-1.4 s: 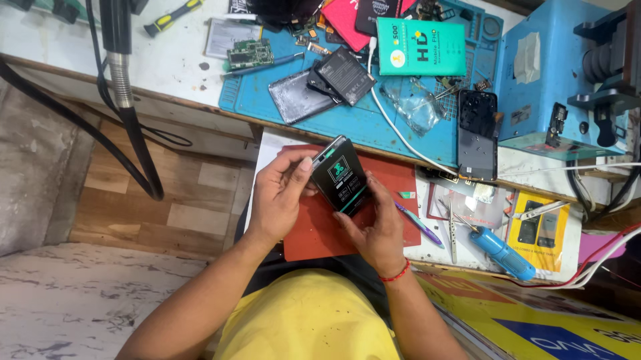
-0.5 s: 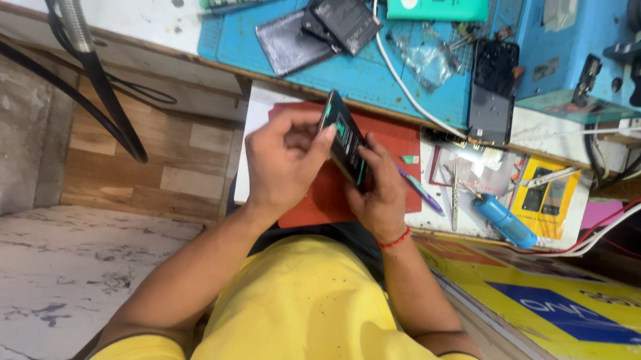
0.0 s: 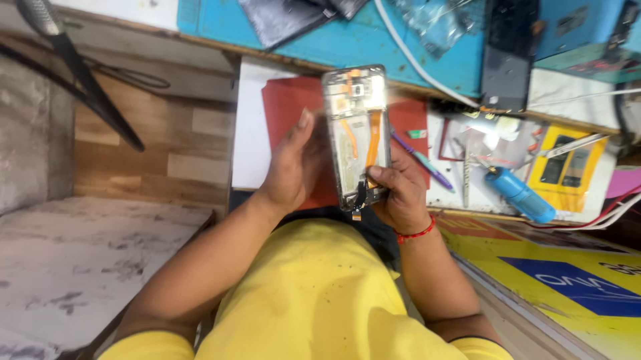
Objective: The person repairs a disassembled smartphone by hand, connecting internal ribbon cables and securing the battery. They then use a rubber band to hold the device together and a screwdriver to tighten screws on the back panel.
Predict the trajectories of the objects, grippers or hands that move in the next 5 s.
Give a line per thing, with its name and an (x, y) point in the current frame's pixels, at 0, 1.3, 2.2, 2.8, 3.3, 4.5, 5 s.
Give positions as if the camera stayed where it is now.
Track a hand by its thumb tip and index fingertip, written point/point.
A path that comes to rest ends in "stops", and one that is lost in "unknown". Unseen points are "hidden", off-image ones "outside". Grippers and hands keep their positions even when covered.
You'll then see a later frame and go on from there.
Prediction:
smartphone with exposed internals: (358, 138) (331, 146) (346, 114) (337, 102) (330, 94) (333, 107) (332, 122)
left hand: (305, 110)/(343, 103) (309, 105)/(364, 110) (300, 52)/(384, 70) (285, 21)/(385, 45) (292, 22)/(364, 61) (276, 37)/(370, 51) (293, 82)/(358, 78)
right hand: (376, 172)/(362, 143) (368, 190)/(369, 186) (338, 148)/(326, 123) (326, 106)/(305, 88) (339, 103)/(312, 84) (378, 101)/(387, 39) (363, 144)/(389, 95)

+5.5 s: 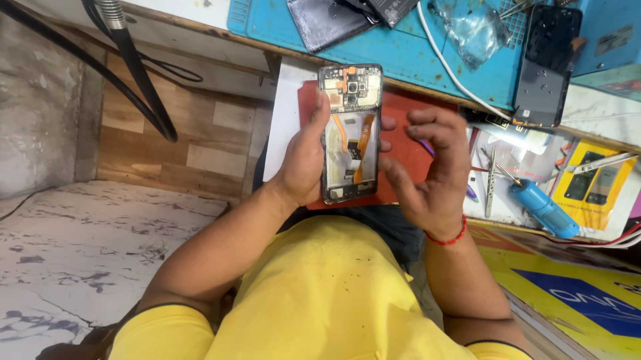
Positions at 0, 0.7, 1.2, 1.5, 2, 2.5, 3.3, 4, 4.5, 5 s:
smartphone with exposed internals: (351, 134) (359, 140) (358, 138) (358, 140) (355, 142) (361, 143) (362, 133) (356, 126) (351, 109) (350, 151)
left hand: (316, 96)/(375, 101) (310, 96)/(387, 104) (304, 96)/(388, 116) (309, 98)/(386, 114) (318, 98)/(387, 114) (304, 94)/(390, 120) (297, 88)/(393, 109) (297, 90)/(383, 106) (285, 124)/(368, 80) (285, 110)/(372, 109)
right hand: (388, 161)/(413, 135) (365, 175)/(371, 168) (375, 159)/(373, 144) (363, 143)/(347, 122) (359, 137)/(347, 113) (365, 156)/(352, 139) (350, 157)/(336, 137) (359, 139)/(367, 126) (344, 143)/(355, 138) (388, 183)/(408, 173)

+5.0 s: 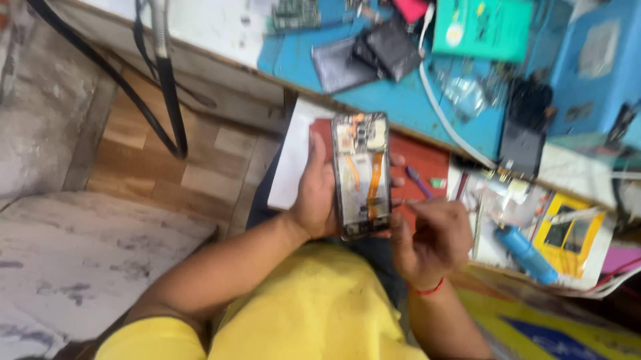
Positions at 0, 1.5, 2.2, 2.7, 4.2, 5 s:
smartphone with exposed internals: (363, 176) (363, 177) (357, 165) (357, 161) (365, 192) (369, 201)
left hand: (307, 133)/(386, 140) (338, 131)/(387, 153) (326, 124)/(383, 133) (331, 116)/(380, 131) (333, 151)/(390, 170) (340, 163)/(395, 179)
right hand: (396, 208)/(416, 200) (420, 262)/(435, 245) (456, 237)/(450, 203) (358, 226)/(362, 204) (375, 222)/(386, 198) (368, 215)/(413, 186)

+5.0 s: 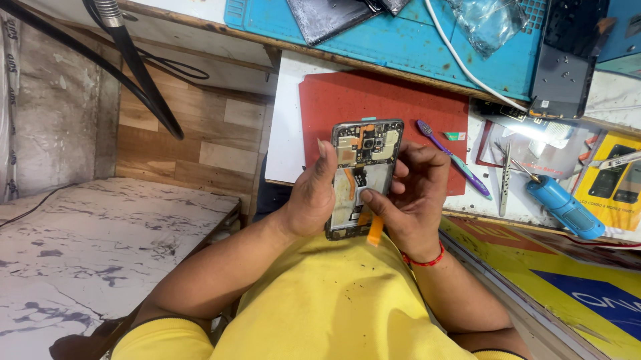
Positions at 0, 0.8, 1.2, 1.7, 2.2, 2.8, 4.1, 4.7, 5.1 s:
smartphone with exposed internals: (361, 180) (368, 185) (370, 189) (372, 192) (374, 192) (376, 195) (381, 196) stops
left hand: (320, 144)/(389, 152) (332, 147)/(389, 154) (365, 174)/(390, 156) (369, 199)/(387, 152) (374, 197)/(390, 150) (375, 201)/(390, 151) (384, 192)/(397, 152) stops
right hand: (364, 195)/(409, 157) (384, 189)/(394, 185) (383, 181)/(388, 173) (380, 189)/(389, 175) (387, 194)/(395, 187) (389, 187)/(395, 181) (395, 183)/(428, 133) (391, 183)/(400, 182) (397, 183)/(405, 179)

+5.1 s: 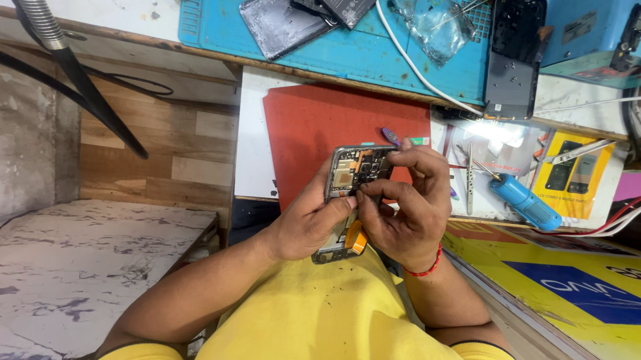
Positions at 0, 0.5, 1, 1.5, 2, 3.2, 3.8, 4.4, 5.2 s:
smartphone with exposed internals: (352, 203) (353, 204) (354, 206) (355, 206) (356, 209) (357, 209) (356, 211) (353, 212) (323, 171)
left hand: (351, 200)/(364, 158) (352, 201)/(358, 151) (355, 204)/(360, 157) (357, 201)/(364, 162) (360, 204)/(367, 164) (360, 207)/(370, 167) (364, 211)/(372, 170) (352, 221)/(363, 165) (277, 142)/(340, 132)
right hand: (363, 191)/(370, 187) (378, 196)/(403, 131) (361, 189)/(385, 147) (366, 191)/(385, 148) (370, 197)/(390, 150) (367, 194)/(395, 148) (367, 197)/(394, 152) (366, 196)/(390, 153) (317, 247)/(340, 209)

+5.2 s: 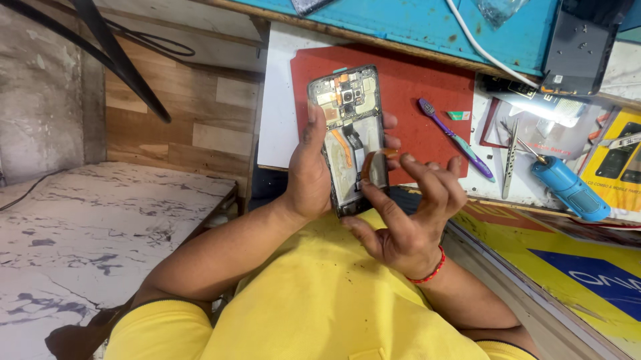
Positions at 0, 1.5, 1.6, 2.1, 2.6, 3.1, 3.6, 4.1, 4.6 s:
smartphone with exposed internals: (352, 141) (362, 161) (362, 163) (362, 154) (363, 154) (369, 167) (301, 141) (292, 128) (293, 129)
left hand: (305, 106)/(373, 100) (326, 137)/(391, 129) (330, 143)/(395, 132) (318, 113)/(393, 132) (314, 113)/(388, 120) (334, 135)/(397, 136) (248, 101)/(317, 96) (244, 90)/(309, 84) (241, 90)/(315, 92)
right hand: (340, 222)/(367, 184) (381, 175)/(368, 159) (381, 175)/(369, 159) (384, 192)/(379, 178) (376, 204)/(372, 193) (377, 175)/(371, 160) (419, 154)/(425, 152) outside outside

